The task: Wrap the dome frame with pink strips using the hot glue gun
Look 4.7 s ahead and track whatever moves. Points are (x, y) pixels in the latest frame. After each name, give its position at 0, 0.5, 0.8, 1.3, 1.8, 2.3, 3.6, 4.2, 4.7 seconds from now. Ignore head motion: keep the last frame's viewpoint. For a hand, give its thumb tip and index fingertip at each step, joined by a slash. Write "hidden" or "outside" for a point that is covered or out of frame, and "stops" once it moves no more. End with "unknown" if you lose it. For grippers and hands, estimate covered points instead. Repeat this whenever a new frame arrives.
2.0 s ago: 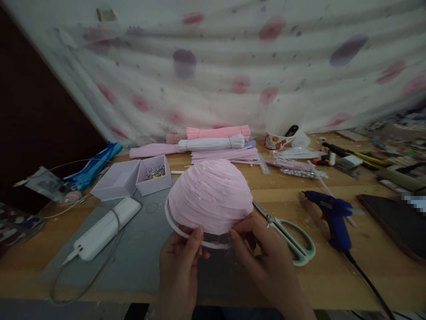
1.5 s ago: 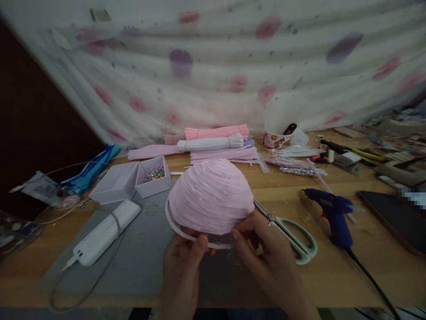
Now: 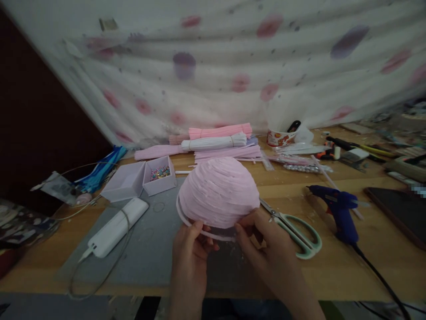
pink strip-wrapped dome frame: (218, 198) (218, 198) (219, 197) (218, 197) (218, 194) (218, 192) (224, 179) (219, 182) (221, 182)
left hand: (205, 218)/(202, 223) (208, 216)/(204, 234) (209, 216)/(206, 231) (228, 227)/(218, 217) (228, 225)/(227, 222) (226, 221)/(228, 221) (230, 207)/(230, 212) (221, 208)/(219, 211) (227, 210)/(225, 211)
right hand: (241, 225)/(241, 236) (240, 225)/(241, 236) (242, 225)/(244, 236) (241, 224)/(242, 236) (238, 226)/(239, 239) (234, 223)/(235, 231) (238, 206)/(237, 213) (325, 229)/(342, 233) (285, 227)/(284, 220)

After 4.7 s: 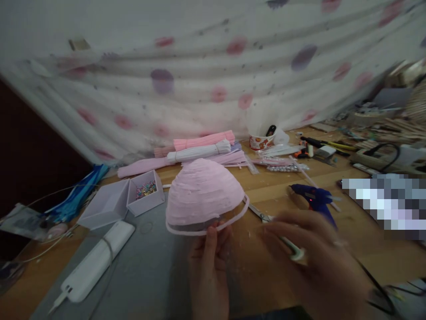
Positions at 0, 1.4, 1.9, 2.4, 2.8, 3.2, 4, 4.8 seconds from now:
pink strip-wrapped dome frame: (206, 196) (205, 202) (204, 203) (207, 207) (209, 208) (209, 209) (209, 208) (205, 207)
blue hot glue gun: (317, 201) (317, 201) (321, 201) (304, 249) (294, 245) (288, 243) (288, 247) (336, 206)
left hand: (214, 225)/(213, 225) (222, 232)/(218, 232) (210, 233)/(217, 235) (214, 239)/(220, 241) (214, 244)/(220, 244) (214, 245)/(221, 244) (213, 244)/(220, 245) (212, 237)/(216, 235)
right hand: (269, 235)/(266, 229) (336, 217)/(386, 214) (301, 200)/(314, 212) (315, 285)/(298, 272) unknown

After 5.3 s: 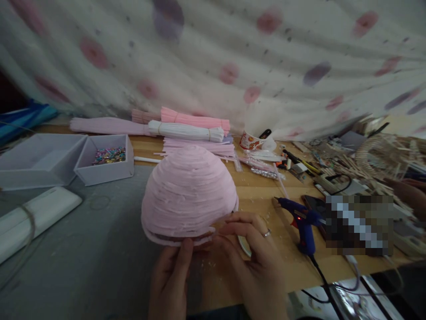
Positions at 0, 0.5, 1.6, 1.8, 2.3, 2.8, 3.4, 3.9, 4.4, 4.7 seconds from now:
pink strip-wrapped dome frame: (190, 196) (189, 195) (191, 196) (192, 196) (193, 196) (196, 197) stops
left hand: (190, 238)/(194, 236) (190, 239)/(195, 238) (195, 238)/(202, 235) (197, 238)/(202, 236) (198, 237)/(202, 235) (198, 236)/(201, 233) (198, 235)/(201, 236) stops
right hand: (220, 231)/(219, 234) (221, 224)/(215, 228) (223, 219)/(224, 224) (223, 220)/(231, 224) (231, 218)/(237, 221) (226, 224)/(216, 222) (227, 216)/(215, 220) (228, 213)/(219, 231) stops

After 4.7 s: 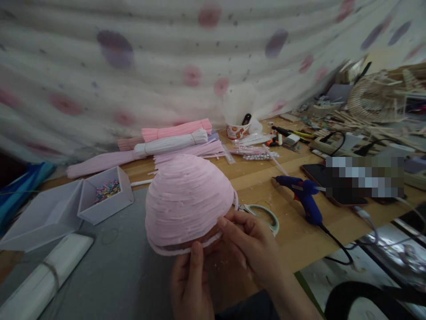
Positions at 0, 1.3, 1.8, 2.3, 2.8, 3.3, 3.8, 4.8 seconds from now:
pink strip-wrapped dome frame: (190, 204) (178, 201) (184, 202) (177, 206) stops
left hand: (197, 242)/(205, 240) (186, 239)/(190, 238) (196, 239)/(201, 236) (199, 236)/(199, 227) (200, 238)/(203, 234) (201, 237)/(202, 228) (201, 235)/(202, 226) (201, 233)/(202, 230)

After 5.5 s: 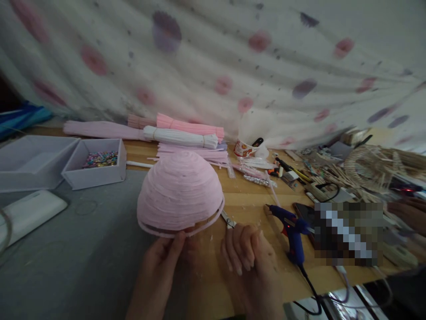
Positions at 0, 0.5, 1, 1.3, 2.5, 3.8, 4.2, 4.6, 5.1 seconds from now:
pink strip-wrapped dome frame: (180, 193) (186, 204) stops
left hand: (192, 228)/(194, 239) (235, 277)/(232, 263) (228, 285)/(230, 292) (198, 277)/(202, 291) (219, 297)/(196, 259) outside/(160, 275) (207, 319)/(175, 276) (209, 309)/(166, 280) (204, 311)/(168, 291)
right hand: (253, 228)/(249, 268) (238, 264)/(219, 290) (222, 285)/(212, 303) (230, 263)/(210, 290) (221, 314)/outside outside outside outside (206, 309)/outside

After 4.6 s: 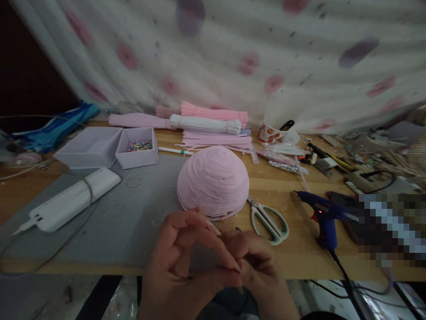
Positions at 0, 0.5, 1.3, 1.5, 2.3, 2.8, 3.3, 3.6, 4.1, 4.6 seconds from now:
pink strip-wrapped dome frame: (213, 182) (213, 182) (213, 182) (213, 182) (213, 182) (221, 188) (208, 180) (202, 176) (210, 173) (219, 177)
left hand: (245, 253)/(212, 226) (242, 254)/(213, 233) (154, 220)/(159, 216) (149, 214)/(149, 207) unknown
right hand: (238, 266)/(228, 283) (242, 255)/(231, 276) (279, 209)/(268, 243) (273, 209)/(263, 226) (285, 222)/(263, 252) (260, 215)/(248, 230) (263, 212)/(256, 209) (242, 199)/(234, 193) (229, 207)/(234, 205) (236, 202)/(237, 201)

